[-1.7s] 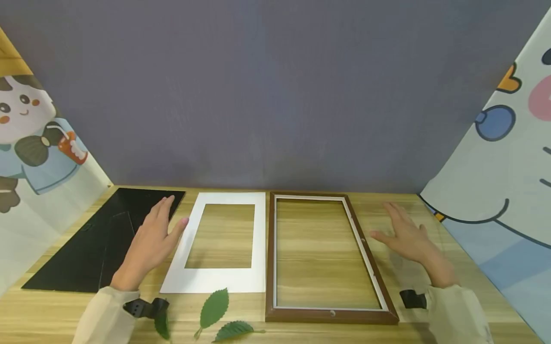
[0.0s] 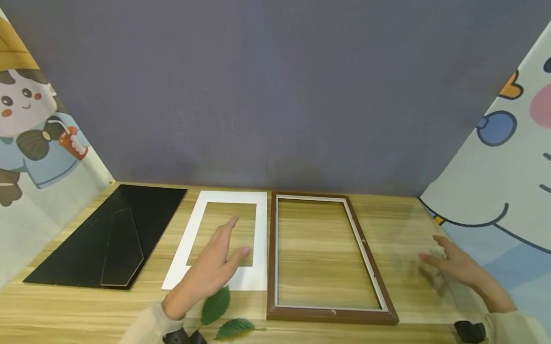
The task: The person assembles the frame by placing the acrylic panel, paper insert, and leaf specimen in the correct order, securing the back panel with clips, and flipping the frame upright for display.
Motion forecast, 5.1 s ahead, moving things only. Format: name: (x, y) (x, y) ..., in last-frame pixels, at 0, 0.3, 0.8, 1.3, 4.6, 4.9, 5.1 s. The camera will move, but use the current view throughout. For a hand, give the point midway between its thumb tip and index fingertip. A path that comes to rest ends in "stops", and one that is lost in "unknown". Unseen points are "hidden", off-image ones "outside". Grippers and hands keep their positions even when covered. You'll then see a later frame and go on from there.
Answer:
left hand: (243, 233) (258, 242) (273, 258) (280, 268) (278, 278) (278, 278) (282, 283)
right hand: (433, 244) (443, 245) (450, 249) (445, 252) (448, 248) (450, 243) (454, 242)

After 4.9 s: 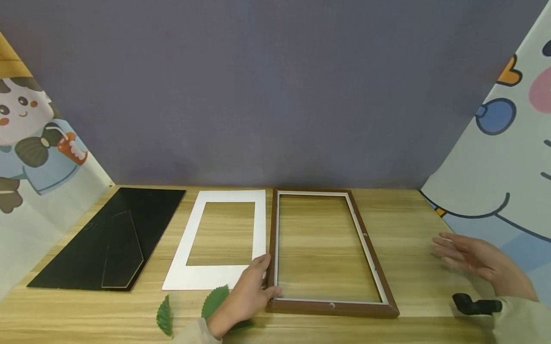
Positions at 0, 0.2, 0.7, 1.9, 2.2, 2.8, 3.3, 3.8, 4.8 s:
clear acrylic panel: (408, 244) (408, 243) (407, 238) (406, 231) (396, 231) (377, 231) (365, 232) (354, 232) (341, 233)
left hand: (278, 276) (282, 281) stops
right hand: (451, 235) (454, 234) (459, 229) (469, 226) (453, 225) (431, 227) (415, 228) (402, 231) (389, 233)

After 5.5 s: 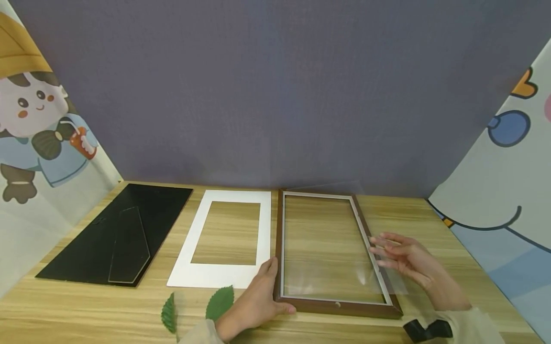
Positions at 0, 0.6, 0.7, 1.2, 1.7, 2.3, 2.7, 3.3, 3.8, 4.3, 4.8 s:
clear acrylic panel: (341, 240) (335, 241) (334, 242) (332, 242) (329, 244) stops
right hand: (389, 242) (383, 244) (382, 244) (378, 247) (376, 245) (375, 247) (374, 247) (371, 247) stops

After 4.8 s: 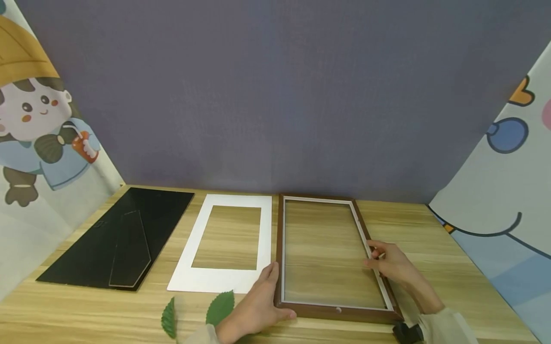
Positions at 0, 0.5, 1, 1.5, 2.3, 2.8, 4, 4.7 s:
right hand: (369, 254) (367, 256) (364, 260) (364, 261) (372, 250) (381, 245) (376, 249) (374, 253)

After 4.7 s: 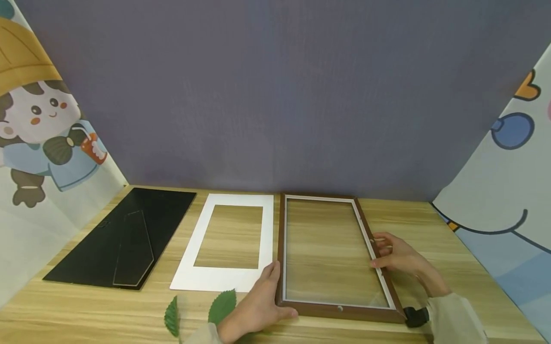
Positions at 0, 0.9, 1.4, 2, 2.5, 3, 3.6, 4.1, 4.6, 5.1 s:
left hand: (291, 290) (290, 286) (281, 266) (258, 247) (238, 245) (209, 235) (184, 234) (184, 238) (187, 239) (186, 230)

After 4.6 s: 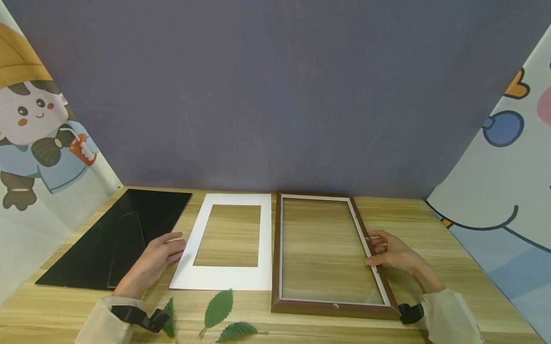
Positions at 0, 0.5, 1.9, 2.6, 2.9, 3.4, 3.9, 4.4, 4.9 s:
white paper mat insert: (229, 239) (231, 233) (230, 220) (250, 221) (262, 223) (283, 230) (298, 235) (310, 238) (318, 241)
left hand: (182, 240) (182, 231) (184, 226) (205, 229) (215, 233) (238, 238) (256, 240) (270, 243) (278, 247)

